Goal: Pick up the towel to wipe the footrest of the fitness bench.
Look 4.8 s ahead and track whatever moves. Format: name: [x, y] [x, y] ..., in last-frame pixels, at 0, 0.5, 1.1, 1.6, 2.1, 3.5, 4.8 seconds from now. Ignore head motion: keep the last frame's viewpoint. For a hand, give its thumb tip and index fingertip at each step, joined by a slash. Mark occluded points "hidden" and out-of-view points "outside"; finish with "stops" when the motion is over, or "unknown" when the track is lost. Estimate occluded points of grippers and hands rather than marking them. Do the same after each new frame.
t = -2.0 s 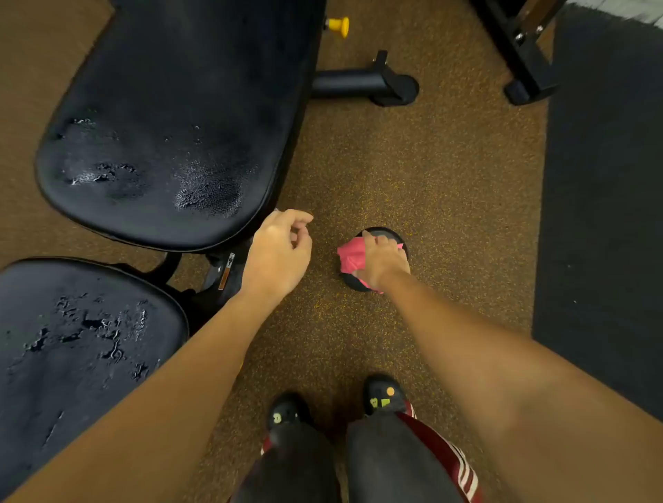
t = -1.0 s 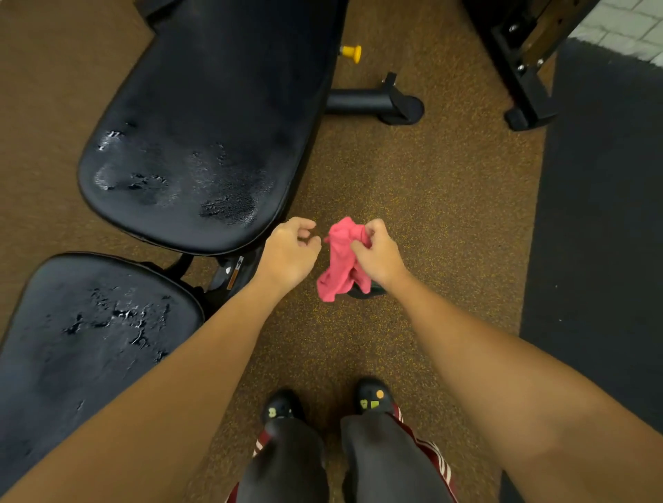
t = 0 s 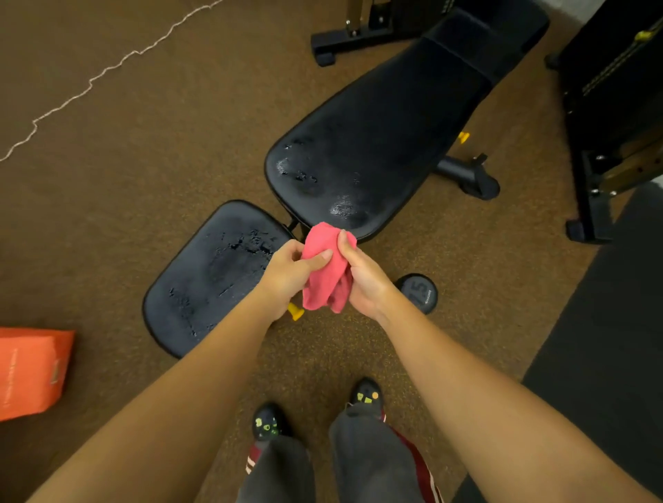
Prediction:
pink towel: [327, 268] [275, 288] [274, 254] [282, 254] [277, 267] [274, 287] [248, 239]
left hand: [331, 252]/[316, 257] [235, 277]/[227, 267] [231, 311]/[202, 264] [238, 318]/[207, 270] [239, 319]/[208, 270] [237, 320]/[203, 272] [227, 307]/[197, 256]
right hand: [339, 233]/[320, 245] [276, 267]/[295, 251] [267, 263]/[271, 249] [283, 262]/[285, 247] [281, 283]/[276, 266] [282, 302]/[271, 287] [249, 249]/[246, 222]

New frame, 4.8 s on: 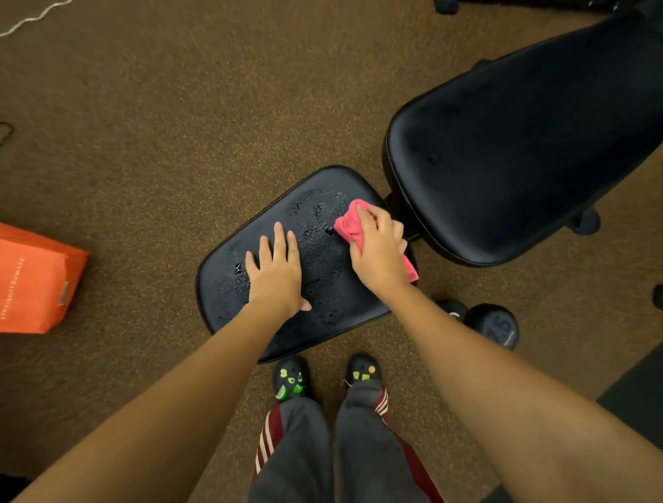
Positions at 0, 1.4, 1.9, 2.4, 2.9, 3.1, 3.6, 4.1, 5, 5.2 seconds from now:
pink towel: [357, 227] [352, 220] [328, 219] [298, 212] [307, 221] [313, 233] [304, 241] [323, 267] [316, 262] [328, 274]
left hand: [308, 306]/[286, 229] [311, 305]/[269, 230] [312, 304]/[270, 229] [311, 305]/[269, 230] [311, 302]/[268, 228] [312, 293]/[263, 231] [318, 236]/[290, 209] [332, 296]/[339, 259] [311, 288]/[325, 257] [328, 312]/[338, 275]
right hand: [354, 240]/[359, 203] [355, 235]/[354, 200] [332, 228]/[322, 196] [297, 219]/[277, 191] [308, 230]/[291, 198] [312, 237]/[306, 213] [354, 202]/[318, 220] [368, 239]/[351, 207] [366, 242]/[350, 211] [365, 244]/[350, 212]

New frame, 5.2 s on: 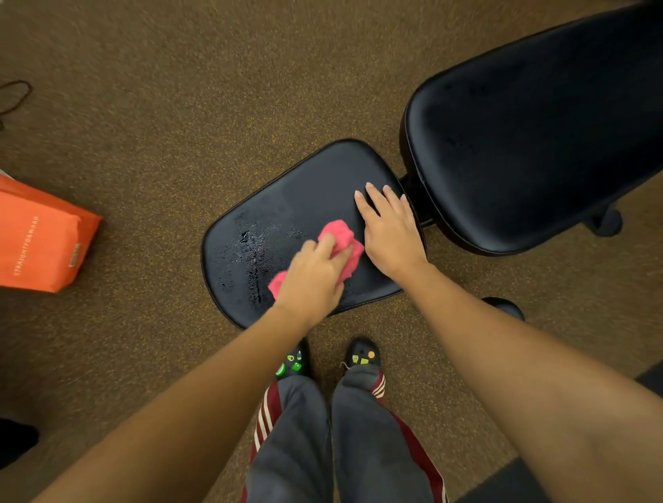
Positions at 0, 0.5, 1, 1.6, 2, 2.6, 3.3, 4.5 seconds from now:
pink towel: [334, 250] [328, 259] [309, 252] [351, 287] [321, 292] [301, 297] [277, 305] [275, 305]
left hand: [331, 288]/[344, 251] [336, 281]/[341, 240] [321, 263]/[305, 228] [357, 317]/[361, 278] [335, 310]/[328, 272] [315, 312]/[304, 272] [287, 325]/[272, 282] [289, 331]/[278, 285]
right hand: [374, 222]/[361, 188] [369, 223]/[361, 187] [380, 231]/[380, 193] [382, 277]/[381, 244] [377, 277]/[380, 246] [376, 277]/[379, 244] [336, 286]/[339, 251] [323, 287]/[324, 254]

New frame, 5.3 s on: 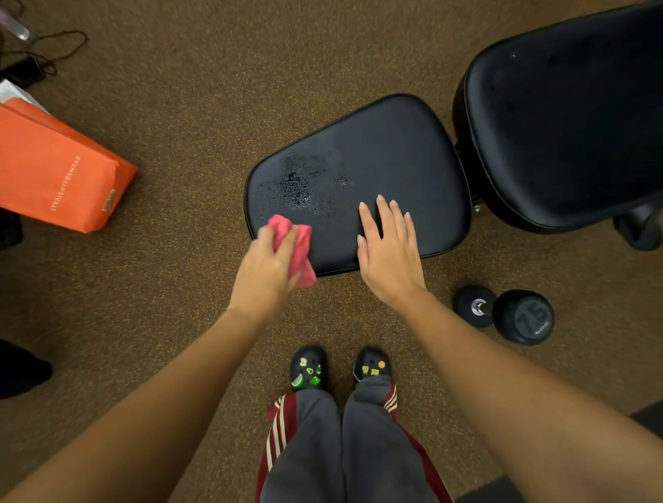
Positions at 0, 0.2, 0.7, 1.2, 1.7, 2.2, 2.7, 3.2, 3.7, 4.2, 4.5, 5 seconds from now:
pink towel: [291, 247] [282, 242] [257, 232] [281, 256] [354, 190] [349, 181] [347, 167] [343, 157] [324, 170] [305, 175] [306, 195] [307, 189]
left hand: [293, 275]/[288, 227] [290, 262]/[280, 220] [266, 239]/[246, 202] [272, 223]/[283, 221] [281, 228]/[228, 204] [299, 229]/[248, 168] [301, 229]/[249, 164] [299, 230]/[249, 164] [299, 231]/[248, 166] [298, 232]/[236, 169] [294, 233]/[225, 170] [297, 233]/[232, 167]
right hand: [363, 237]/[368, 204] [364, 238]/[369, 204] [362, 239]/[369, 207] [267, 221]/[280, 196] [342, 187]/[351, 157] [328, 186]/[321, 158] [328, 170]/[326, 139] [318, 155]/[324, 113] [296, 162]/[299, 126] [277, 171]/[267, 135] [269, 197]/[248, 164] [280, 193]/[259, 157]

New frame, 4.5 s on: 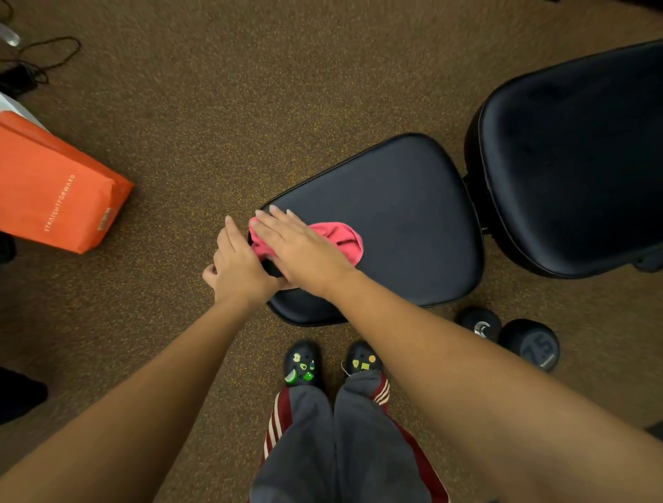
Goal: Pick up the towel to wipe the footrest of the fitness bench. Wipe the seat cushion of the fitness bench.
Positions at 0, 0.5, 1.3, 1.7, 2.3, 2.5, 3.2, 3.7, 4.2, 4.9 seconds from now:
pink towel: [313, 241] [314, 234] [333, 252] [344, 234] [323, 290] [369, 267] [506, 253] [650, 266] [602, 210] [575, 212]
left hand: [299, 279]/[227, 214] [303, 280]/[236, 211] [303, 281]/[246, 218] [297, 285]/[244, 215] [311, 264]/[264, 202] [364, 246]/[327, 209] [524, 247]/[510, 240] outside/[645, 229] [619, 229]/[605, 196] [585, 222]/[585, 202]
right hand: [274, 243]/[252, 209] [285, 238]/[264, 202] [306, 274]/[284, 239] [316, 238]/[309, 203] [321, 282]/[316, 248] [378, 230]/[379, 212] [542, 232]/[531, 237] outside/[657, 258] outside [653, 211]/[656, 184]

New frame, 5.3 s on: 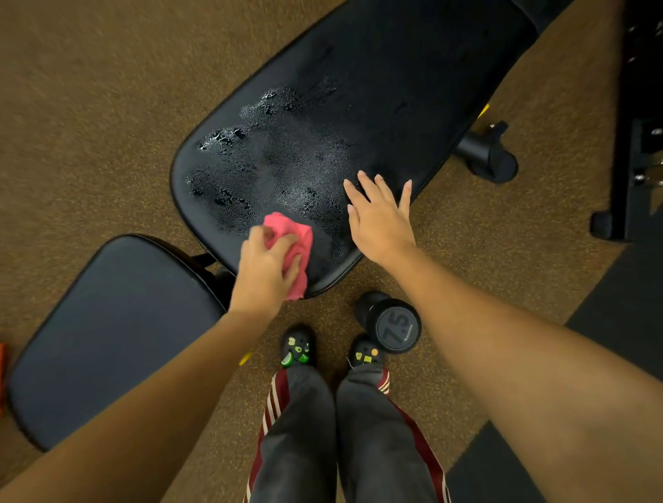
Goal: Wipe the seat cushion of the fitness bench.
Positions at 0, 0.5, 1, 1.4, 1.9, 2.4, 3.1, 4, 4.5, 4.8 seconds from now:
pink towel: [287, 250] [295, 265] [295, 266] [291, 270] [275, 264] [232, 231] [230, 227] [196, 172] [184, 177] [212, 233]
left hand: [293, 258]/[290, 238] [301, 274]/[300, 252] [305, 273]/[301, 251] [302, 279]/[301, 257] [284, 272]/[284, 253] [244, 237]/[240, 218] [241, 229]/[242, 217] [203, 172]/[201, 153] [190, 173]/[184, 155] [222, 233]/[218, 216]
right hand: [353, 202]/[349, 176] [352, 203]/[349, 176] [350, 205]/[349, 177] [352, 209]/[350, 179] [320, 202]/[321, 166] [296, 195]/[291, 164] [291, 194]/[292, 164] stops

